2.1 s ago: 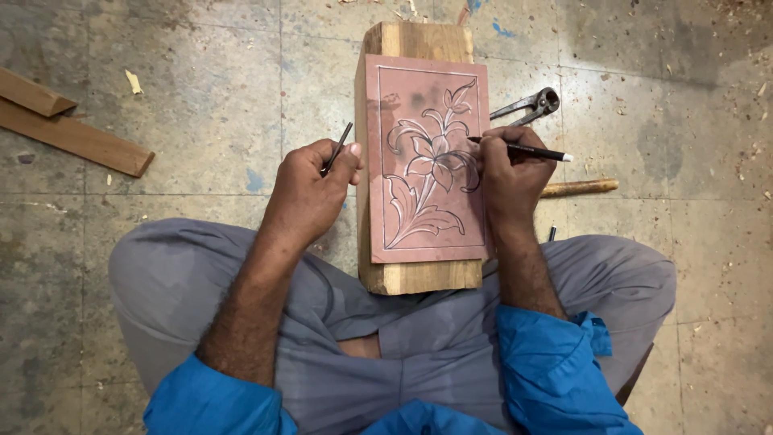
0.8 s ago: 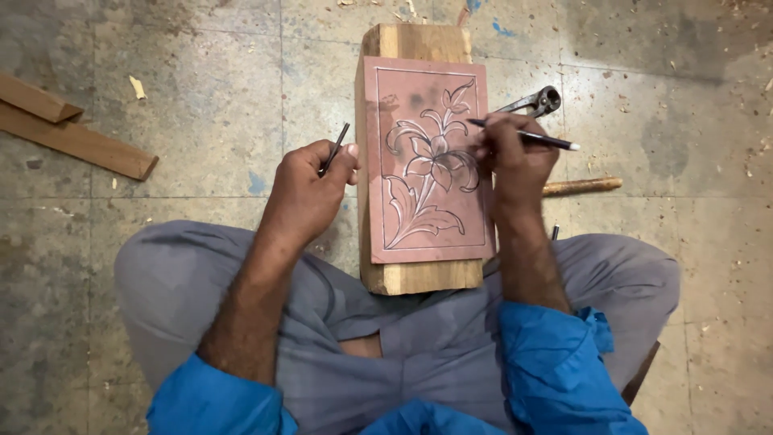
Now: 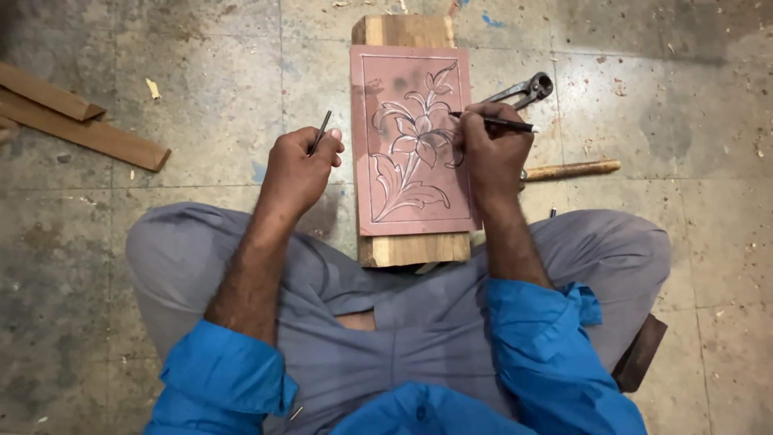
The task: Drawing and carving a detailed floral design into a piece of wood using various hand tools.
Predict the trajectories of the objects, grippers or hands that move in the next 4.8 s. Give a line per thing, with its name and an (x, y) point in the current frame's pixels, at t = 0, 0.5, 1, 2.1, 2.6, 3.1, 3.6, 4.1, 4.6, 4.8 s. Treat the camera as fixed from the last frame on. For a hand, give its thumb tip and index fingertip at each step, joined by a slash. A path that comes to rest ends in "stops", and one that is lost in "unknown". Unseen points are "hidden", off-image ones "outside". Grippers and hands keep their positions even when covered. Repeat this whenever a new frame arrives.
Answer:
black marker pen: (495, 121) (489, 119) (492, 122) (568, 106) (615, 110) (688, 196) (495, 169) (448, 167) stops
thin metal chisel: (320, 133) (321, 132) (320, 131) (318, 137) (319, 143) (241, 214) (296, 200) (296, 190) stops
left hand: (337, 133)/(339, 152) (337, 131)/(339, 151) (337, 132)/(340, 152) (335, 137)/(335, 156) (337, 144)/(332, 164) (272, 215)/(270, 229) (324, 205)/(321, 213) (319, 190)/(322, 198) (325, 191)/(326, 205) (326, 192)/(327, 204)
right hand: (470, 113)/(470, 110) (463, 113)/(463, 110) (466, 114)/(466, 112) (538, 87)/(533, 91) (594, 83)/(586, 86) (702, 216)/(694, 228) (462, 171)/(458, 163) (416, 165)/(416, 159) stops

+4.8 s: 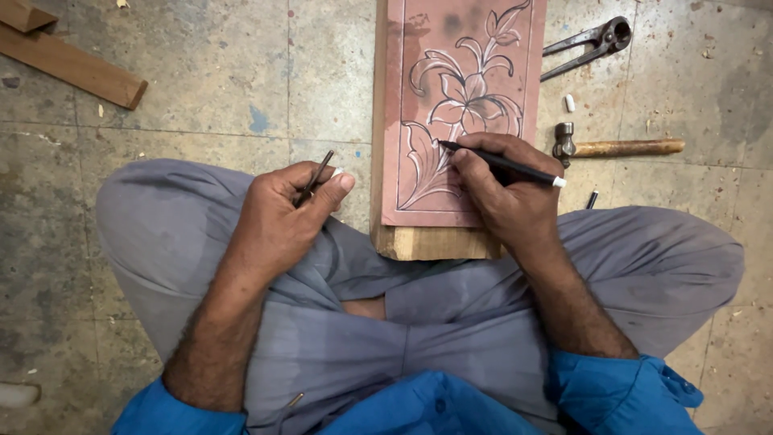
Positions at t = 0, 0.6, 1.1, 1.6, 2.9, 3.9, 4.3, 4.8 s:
black marker pen: (504, 163) (506, 166) (505, 183) (501, 175) (499, 190) (657, 213) (513, 272) (510, 264)
thin metal chisel: (315, 178) (315, 175) (313, 174) (315, 174) (316, 178) (336, 242) (377, 273) (371, 266)
white pen cap: (337, 172) (336, 169) (335, 169) (336, 169) (337, 173) (364, 228) (394, 280) (392, 272)
left hand: (347, 182)/(347, 195) (346, 180)/(346, 192) (346, 179)/(345, 189) (347, 181)/(347, 193) (347, 182)/(346, 196) (369, 239)/(362, 219) (400, 289)/(391, 265) (396, 280)/(389, 258)
right hand: (463, 155)/(464, 141) (467, 161)/(464, 154) (463, 179)/(461, 171) (464, 165)/(465, 151) (460, 178)/(459, 170) (613, 179)/(609, 166) (482, 264)/(479, 252) (482, 257)/(477, 252)

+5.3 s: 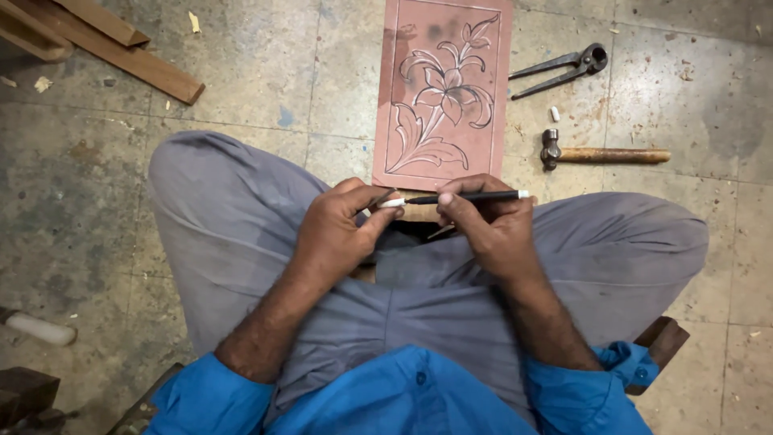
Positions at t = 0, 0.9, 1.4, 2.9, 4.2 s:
black marker pen: (466, 197) (461, 193) (530, 171) (602, 187) (602, 187)
thin metal chisel: (377, 201) (405, 211) hidden (421, 137) hidden
white pen cap: (391, 203) (398, 199) (450, 166) (613, 171) (613, 171)
dark wooden mallet: (662, 347) (662, 347) (662, 347) (662, 347) (655, 63)
left hand: (396, 212)/(393, 194) (389, 214)/(397, 195) (414, 196)/(404, 156) (418, 154)/(425, 141) (448, 32)/(453, 29)
right hand: (448, 196)/(447, 193) (440, 198)/(435, 194) (505, 178)/(503, 170) (665, 249)/(691, 248) (685, 110)/(695, 96)

